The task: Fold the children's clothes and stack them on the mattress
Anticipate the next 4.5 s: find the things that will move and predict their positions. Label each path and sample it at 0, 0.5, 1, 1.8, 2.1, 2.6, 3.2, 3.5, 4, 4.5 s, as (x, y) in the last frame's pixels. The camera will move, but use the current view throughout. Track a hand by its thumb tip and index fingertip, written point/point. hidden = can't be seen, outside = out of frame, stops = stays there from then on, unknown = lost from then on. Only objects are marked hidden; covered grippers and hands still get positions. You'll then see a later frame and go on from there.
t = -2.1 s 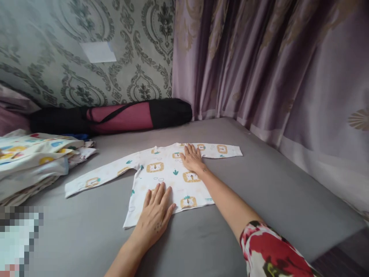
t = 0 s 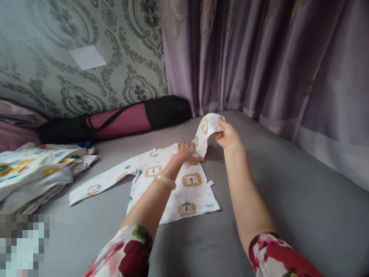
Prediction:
left hand: (204, 160)/(194, 143) (193, 153)/(185, 143) (151, 145)/(162, 150) (153, 151)/(152, 148) (150, 151)/(148, 148) (148, 157)/(144, 150) (171, 158)/(169, 151) (169, 156)/(167, 150) (167, 157)/(160, 152) (159, 181)/(153, 170)
right hand: (218, 114)/(215, 116) (210, 118)/(210, 119) (164, 143)/(160, 146) (199, 132)/(193, 134) (190, 144)/(187, 140) (182, 151)/(188, 143) (173, 159)/(171, 151) (175, 157)/(174, 147) (181, 153)/(186, 143) (177, 151)/(183, 142)

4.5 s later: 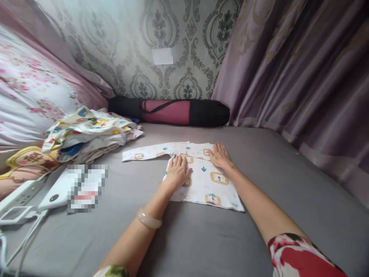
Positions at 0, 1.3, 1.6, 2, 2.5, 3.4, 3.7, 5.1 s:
left hand: (190, 169)/(186, 158) (188, 169)/(183, 160) (180, 166)/(184, 163) (177, 164)/(181, 164) (177, 165)/(180, 161) (184, 168)/(184, 157) stops
right hand: (209, 150)/(216, 144) (188, 151)/(192, 144) (184, 150)/(187, 142) (180, 150)/(182, 143) (168, 144)/(167, 144) (141, 135)/(140, 128) (172, 118)/(172, 110) (218, 151)/(216, 150)

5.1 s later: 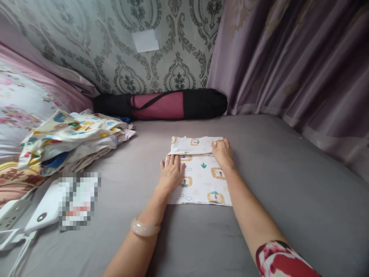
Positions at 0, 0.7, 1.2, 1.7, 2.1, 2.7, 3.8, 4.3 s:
left hand: (182, 164)/(179, 156) (182, 165)/(180, 157) (180, 164)/(178, 156) (178, 163)/(176, 156) (177, 163)/(175, 157) (168, 162)/(167, 151) (175, 167)/(177, 154) (176, 165)/(177, 155)
right hand: (217, 145)/(215, 144) (201, 147)/(204, 140) (181, 148)/(183, 140) (176, 147)/(176, 139) (172, 146)/(173, 139) (166, 147)/(170, 139) (176, 145)/(177, 138) (185, 146)/(191, 138)

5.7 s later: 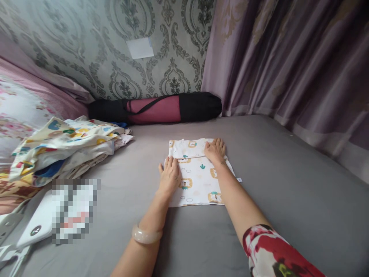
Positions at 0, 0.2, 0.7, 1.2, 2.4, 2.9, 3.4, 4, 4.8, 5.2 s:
white lion-print children's shirt: (199, 171) (199, 171) (199, 171) (199, 171) (197, 171) (199, 174) (200, 174) (201, 174) (200, 170) (198, 160)
left hand: (176, 168)/(178, 160) (176, 168)/(178, 160) (177, 167)/(178, 160) (177, 168)/(178, 161) (176, 167)/(178, 158) (189, 174)/(187, 163) (194, 217)/(202, 205) (161, 208)/(171, 203) (159, 193)/(162, 189) (162, 157)/(164, 157)
right hand: (209, 143)/(217, 139) (207, 141)/(214, 136) (199, 144)/(206, 139) (187, 150)/(190, 141) (181, 165)/(181, 154) (207, 197)/(199, 182) (229, 218)/(215, 207) (250, 202)/(235, 200) (246, 187)/(240, 184) (233, 153)/(231, 150)

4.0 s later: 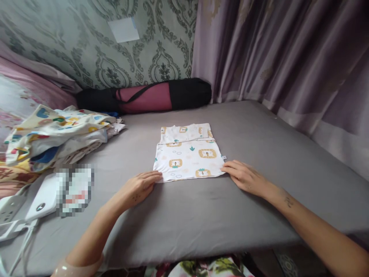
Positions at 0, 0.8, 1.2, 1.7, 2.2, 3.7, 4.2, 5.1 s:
white lion-print children's shirt: (189, 152) (187, 149) (187, 142) (186, 137) (187, 136) hidden (187, 137) (187, 137)
left hand: (154, 183)/(163, 179) (151, 170)/(155, 168) (153, 140)/(155, 141) (158, 128)/(159, 126) (160, 128)/(161, 128) unknown
right hand: (231, 173)/(219, 173) (228, 161)/(223, 159) (219, 134)/(218, 132) (212, 124)/(212, 122) (210, 123)/(211, 122) unknown

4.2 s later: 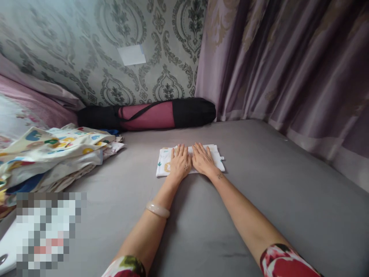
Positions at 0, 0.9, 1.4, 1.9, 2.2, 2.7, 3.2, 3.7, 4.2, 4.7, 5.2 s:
left hand: (189, 156)/(187, 147) (185, 157)/(182, 149) (181, 154)/(177, 147) (180, 155)/(175, 148) (178, 154)/(171, 149) (176, 154)/(170, 148) (173, 155)/(169, 150) (171, 155)/(168, 150) (170, 151)/(167, 148) (187, 158)/(185, 151) (181, 155)/(178, 149)
right hand: (194, 156)/(193, 146) (188, 158)/(186, 150) (194, 154)/(195, 146) (196, 155)/(197, 146) (199, 154)/(200, 146) (202, 152)/(203, 145) (206, 151)/(208, 145) (205, 151)/(208, 144) (188, 156)/(190, 148) (192, 157)/(190, 149) (198, 154)/(198, 146)

